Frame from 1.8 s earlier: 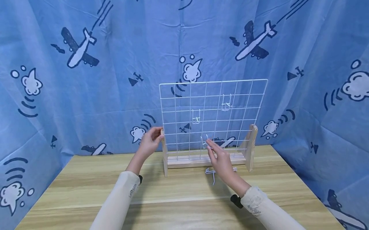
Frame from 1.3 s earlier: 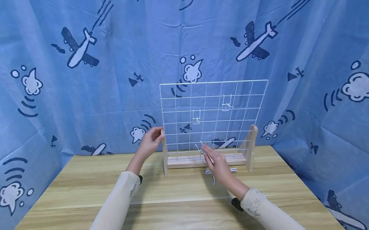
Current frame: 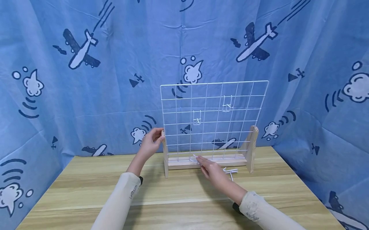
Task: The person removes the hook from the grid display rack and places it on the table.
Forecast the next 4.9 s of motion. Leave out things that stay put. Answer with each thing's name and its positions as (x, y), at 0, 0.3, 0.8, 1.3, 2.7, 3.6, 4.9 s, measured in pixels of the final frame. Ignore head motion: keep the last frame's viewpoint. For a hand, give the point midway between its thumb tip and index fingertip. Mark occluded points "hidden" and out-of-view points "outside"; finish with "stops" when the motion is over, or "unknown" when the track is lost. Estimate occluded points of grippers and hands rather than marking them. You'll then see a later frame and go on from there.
white metal hook: (194, 160) (195, 163) (193, 167) (193, 170) (193, 172) (193, 173) (197, 174)
right hand: (205, 162) (203, 164) (203, 166) (203, 169) (201, 176) (202, 180) (218, 148)

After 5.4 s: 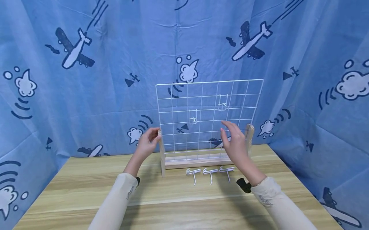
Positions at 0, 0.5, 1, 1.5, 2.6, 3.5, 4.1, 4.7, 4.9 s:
white metal hook: (223, 104) (223, 104) (223, 104) (223, 104) (224, 101) (222, 109) (220, 116) (221, 125) (221, 127)
right hand: (227, 126) (231, 113) (230, 107) (230, 104) (229, 101) (228, 109) (228, 117) (228, 126) (228, 129)

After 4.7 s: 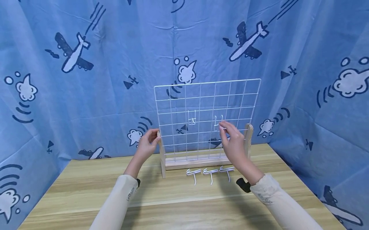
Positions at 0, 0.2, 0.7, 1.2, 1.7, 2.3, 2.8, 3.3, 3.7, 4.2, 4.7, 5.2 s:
white metal hook: (219, 125) (219, 127) (221, 133) (222, 139) (221, 143) (221, 153) (221, 162) (219, 169) (217, 173) (216, 176) stops
right hand: (226, 126) (227, 129) (229, 135) (231, 141) (231, 147) (231, 157) (231, 167) (227, 172) (227, 176) (227, 178) (226, 178) (224, 182)

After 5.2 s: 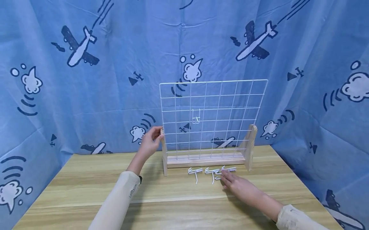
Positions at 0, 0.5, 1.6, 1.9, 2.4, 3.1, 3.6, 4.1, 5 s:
right hand: (227, 182) (226, 183) (229, 188) (229, 188) (227, 179) (222, 157) (217, 143) (211, 131) (203, 120)

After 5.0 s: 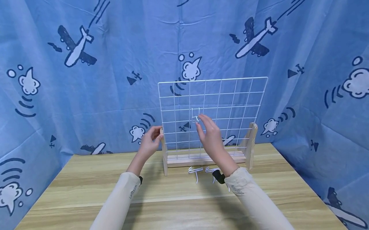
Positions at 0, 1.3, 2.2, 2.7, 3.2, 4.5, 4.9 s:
white metal hook: (195, 116) (195, 115) (197, 113) (199, 115) (202, 120) (201, 140) (203, 146)
right hand: (203, 120) (201, 116) (203, 114) (207, 116) (210, 122) (210, 145) (212, 150)

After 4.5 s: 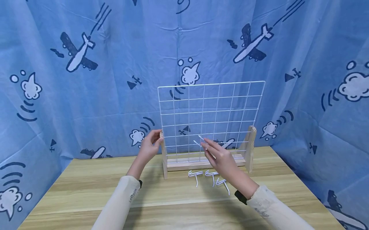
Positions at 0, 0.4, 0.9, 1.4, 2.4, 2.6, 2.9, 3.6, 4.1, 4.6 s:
white metal hook: (200, 142) (203, 149) (203, 156) (203, 162) (202, 175) (202, 178) (202, 180) (201, 181) stops
right hand: (209, 148) (211, 153) (213, 161) (213, 167) (210, 176) (211, 179) (211, 181) (214, 183) (216, 184) (215, 187)

